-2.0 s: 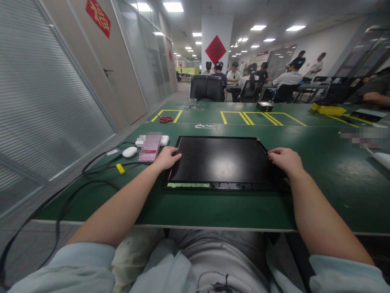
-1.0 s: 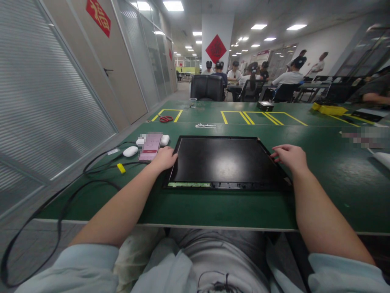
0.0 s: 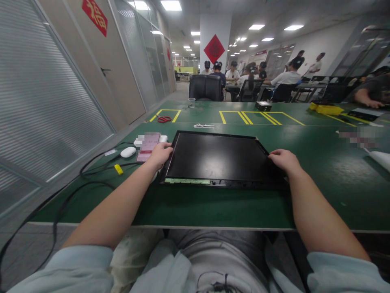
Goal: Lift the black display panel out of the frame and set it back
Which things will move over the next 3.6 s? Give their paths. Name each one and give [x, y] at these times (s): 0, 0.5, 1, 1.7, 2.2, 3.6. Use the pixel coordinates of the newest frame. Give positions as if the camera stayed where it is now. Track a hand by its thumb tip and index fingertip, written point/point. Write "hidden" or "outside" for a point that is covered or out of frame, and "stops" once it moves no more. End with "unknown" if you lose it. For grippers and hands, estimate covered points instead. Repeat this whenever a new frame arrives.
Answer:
black display panel: [218, 157] [218, 156] [218, 155] [219, 153] [219, 153] [221, 145]
left hand: [174, 151]/[177, 146] [177, 145]/[175, 142] [179, 146]/[173, 142] [179, 140]/[178, 138] [180, 143]/[182, 139] [170, 140]/[175, 131]

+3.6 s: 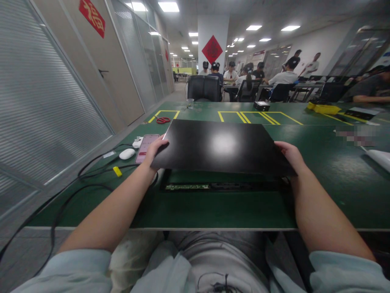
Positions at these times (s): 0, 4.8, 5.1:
black display panel: [220, 145] [243, 146] [227, 150]
left hand: [170, 141]/[174, 132] [171, 142]/[174, 142] [175, 148]/[178, 145]

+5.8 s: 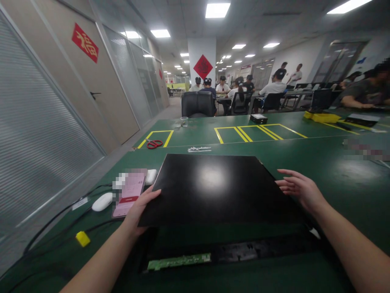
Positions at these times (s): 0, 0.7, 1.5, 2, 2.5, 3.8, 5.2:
black display panel: [215, 187] [212, 188] [211, 195] [213, 195] stops
left hand: [164, 192]/[166, 181] [160, 195]/[163, 179] [155, 200]/[158, 186] [156, 198]/[158, 187] [159, 195]/[160, 185] unknown
right hand: [282, 179]/[278, 172] [281, 177]/[281, 175] [281, 177]/[279, 177] [283, 177]/[281, 177] [282, 176]/[280, 177] [280, 179]/[280, 179] [281, 180]/[280, 180]

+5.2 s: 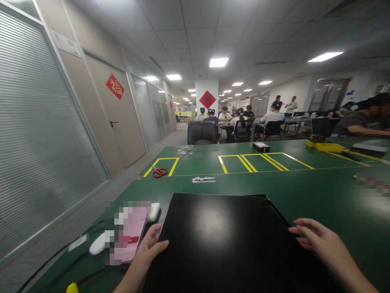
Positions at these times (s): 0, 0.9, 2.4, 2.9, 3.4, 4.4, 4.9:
black display panel: [222, 238] [221, 243] [222, 245] [222, 244] [222, 244] [224, 244] [227, 248]
left hand: [170, 239]/[166, 228] [174, 242]/[170, 225] [173, 242]/[174, 222] [173, 239]/[174, 222] [173, 240]/[172, 218] [173, 238]/[171, 221] [176, 242]/[172, 234]

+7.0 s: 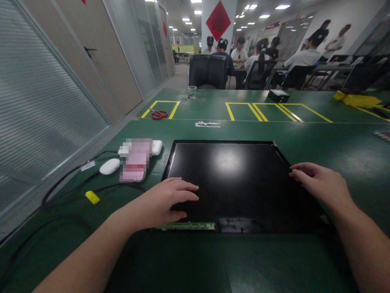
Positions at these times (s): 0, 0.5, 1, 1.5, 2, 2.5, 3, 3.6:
left hand: [183, 213]/[200, 203] [175, 179]/[179, 171] [164, 177]/[170, 168] [164, 177]/[170, 168] [164, 176]/[172, 169] [163, 176]/[173, 168] [164, 175]/[173, 164] [173, 167]/[166, 158]

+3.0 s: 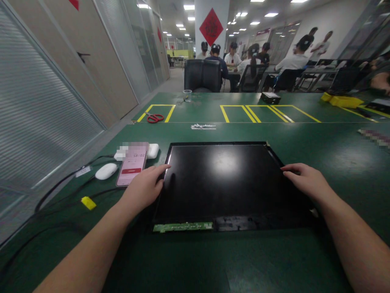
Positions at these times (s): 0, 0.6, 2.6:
black display frame with green circuit board: [230, 224] [238, 225] [236, 223]
left hand: [162, 178]/[170, 167] [170, 170]/[163, 161] [168, 167]/[168, 144]
right hand: [284, 172]/[281, 172] [285, 171]/[284, 173] [287, 166]/[288, 165]

